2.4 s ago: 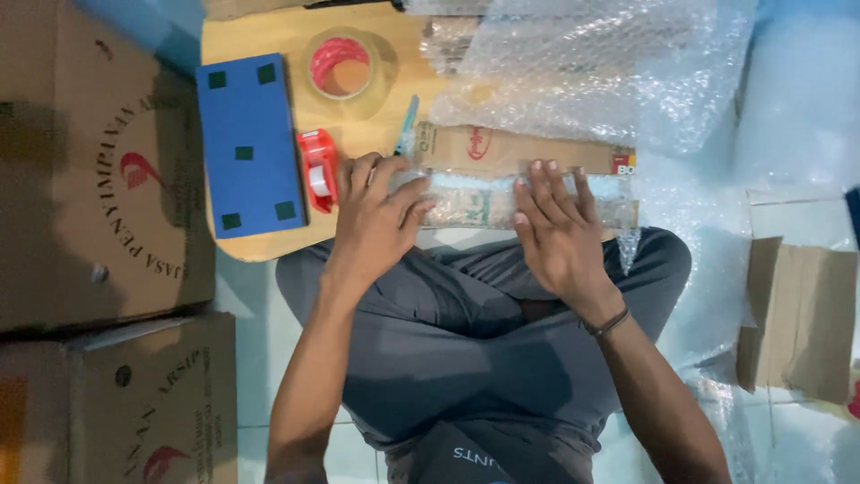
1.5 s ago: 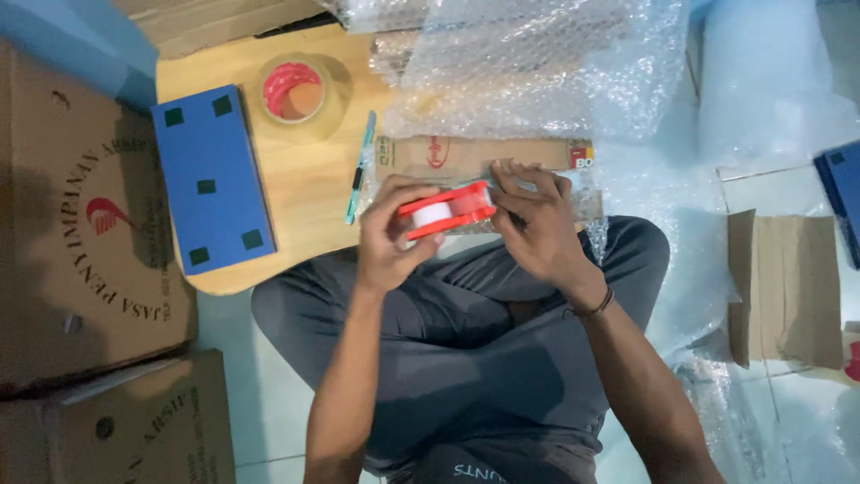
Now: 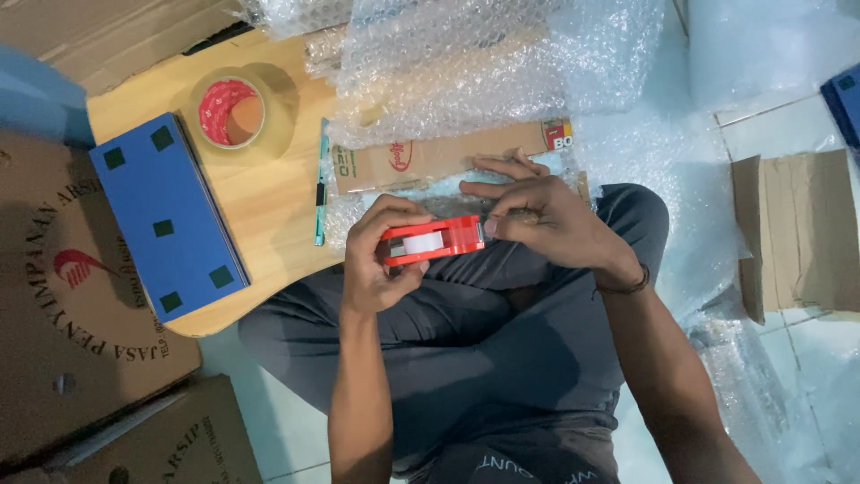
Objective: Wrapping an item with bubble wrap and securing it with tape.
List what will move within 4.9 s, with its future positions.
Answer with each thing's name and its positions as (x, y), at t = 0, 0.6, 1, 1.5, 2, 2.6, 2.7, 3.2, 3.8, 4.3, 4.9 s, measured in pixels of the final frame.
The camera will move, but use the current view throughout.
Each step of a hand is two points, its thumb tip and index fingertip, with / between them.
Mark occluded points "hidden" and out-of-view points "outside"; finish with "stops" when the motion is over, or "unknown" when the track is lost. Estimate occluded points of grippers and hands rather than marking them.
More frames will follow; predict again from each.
red tape dispenser: (431, 241) (427, 238) (424, 235) (355, 244) (238, 239) (245, 229) stops
left hand: (429, 259)/(432, 221) (426, 258)/(416, 217) (424, 257)/(410, 215) (349, 280)/(322, 238) (258, 246)/(198, 237) (358, 234)/(319, 220) (455, 226)/(433, 199) (466, 194)/(466, 207) (416, 194)/(423, 205) (439, 196)/(434, 201) (439, 182)/(436, 186)
right hand: (483, 224)/(481, 234) (476, 227)/(478, 229) (476, 220)/(477, 226) (483, 219)/(491, 228) (492, 210)/(480, 196) (485, 218)/(474, 198) (485, 215)/(475, 199) (492, 208)/(465, 196) (473, 197)/(477, 168) (472, 185)/(477, 171) (469, 181)/(479, 170)

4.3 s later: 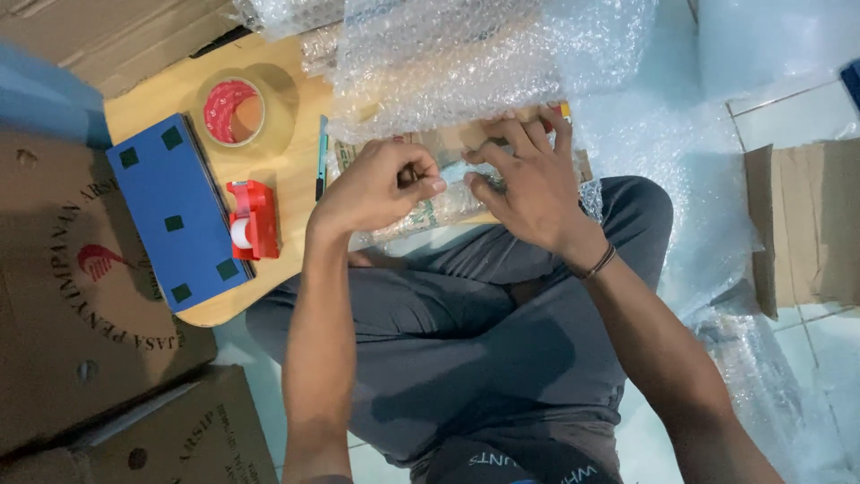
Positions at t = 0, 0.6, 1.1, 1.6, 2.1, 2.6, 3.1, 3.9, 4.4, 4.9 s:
flat cardboard package: (460, 172) (457, 171) (460, 168) (463, 167) (466, 178) (486, 251) (491, 213) (496, 243) (461, 188) (479, 156)
bubble wrap sheet: (481, 67) (481, 67) (481, 67) (481, 67) (485, 60) (506, 125) (503, 104) (543, 86) (425, 335) (461, 307)
left hand: (434, 185)/(429, 191) (436, 172)/(433, 177) (437, 171)/(431, 176) (430, 163)/(416, 171) (454, 229)/(434, 175) (417, 294)/(451, 230) (411, 234)/(400, 213) (414, 253)/(419, 218) (408, 227)/(406, 211) (372, 202)/(367, 175)
right hand: (468, 175)/(473, 162) (465, 171)/(475, 161) (467, 176)/(482, 164) (469, 172)/(479, 161) (469, 238)/(480, 174) (558, 293)/(512, 236) (555, 239)/(540, 200) outside (619, 474)/(587, 439) (561, 453)/(540, 449)

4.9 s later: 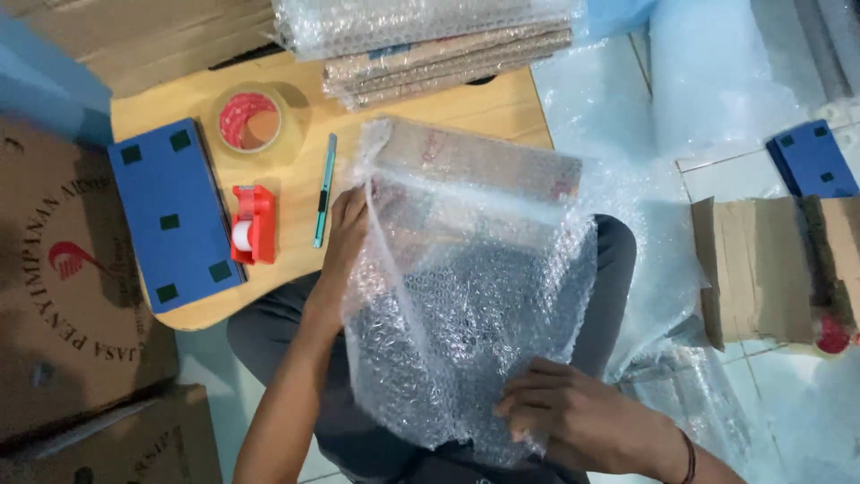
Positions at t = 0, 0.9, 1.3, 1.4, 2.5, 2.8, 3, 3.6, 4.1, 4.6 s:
flat cardboard package: (470, 186) (474, 189) (472, 189) (472, 189) (462, 209) (493, 235) (499, 232) (472, 197) (468, 204) (455, 210)
bubble wrap sheet: (468, 296) (467, 256) (466, 256) (464, 254) (458, 228) (494, 237) (499, 250) (476, 224) (467, 204) (455, 210)
left hand: (370, 221)/(368, 196) (360, 150)/(347, 143) (445, 211)/(439, 163) (458, 250)/(451, 175) (416, 264)/(427, 192) (389, 255)/(414, 205) (407, 245)/(387, 185) (402, 170)/(378, 154) (433, 272)/(450, 218) (416, 237)/(432, 232)
right hand: (551, 450)/(533, 443) (543, 204)/(567, 173) (496, 236)/(526, 172) (478, 259)/(502, 181) (547, 240)/(526, 221) (576, 268)/(573, 242) (581, 242)/(633, 197) (500, 259)/(522, 201) (513, 244)/(492, 215) (519, 251)/(500, 225)

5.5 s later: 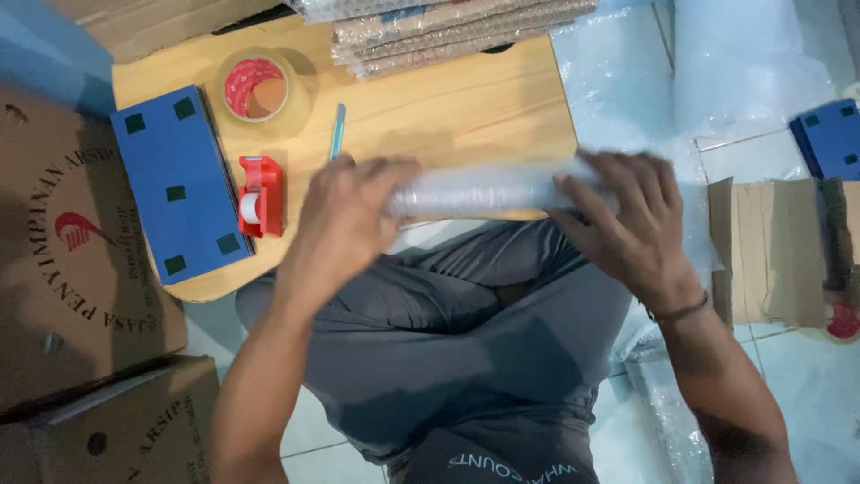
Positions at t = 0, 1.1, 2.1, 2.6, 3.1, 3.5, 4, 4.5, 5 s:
red tape dispenser: (261, 196) (261, 196) (261, 196) (261, 196) (261, 196) (261, 196) (261, 196) (255, 190) (342, 146)
flat cardboard package: (492, 188) (472, 131) (453, 116) (459, 133) (461, 147) (455, 147) (454, 146) (449, 144) (461, 146)
bubble wrap sheet: (492, 188) (472, 131) (453, 116) (459, 133) (461, 147) (455, 147) (454, 146) (449, 144) (461, 146)
left hand: (401, 222)/(421, 178) (420, 138)/(453, 115) (431, 137)/(440, 123) (426, 128)/(440, 115) (464, 181)/(441, 128) (467, 178)/(444, 130) (456, 174)/(431, 138) (284, 197)/(239, 179) (369, 165)/(329, 121)
right hand: (552, 208)/(555, 178) (547, 130)/(529, 122) (507, 132)/(523, 97) (501, 141)/(512, 101) (504, 150)/(506, 130) (467, 165)/(470, 105) (459, 155)/(462, 124) stops

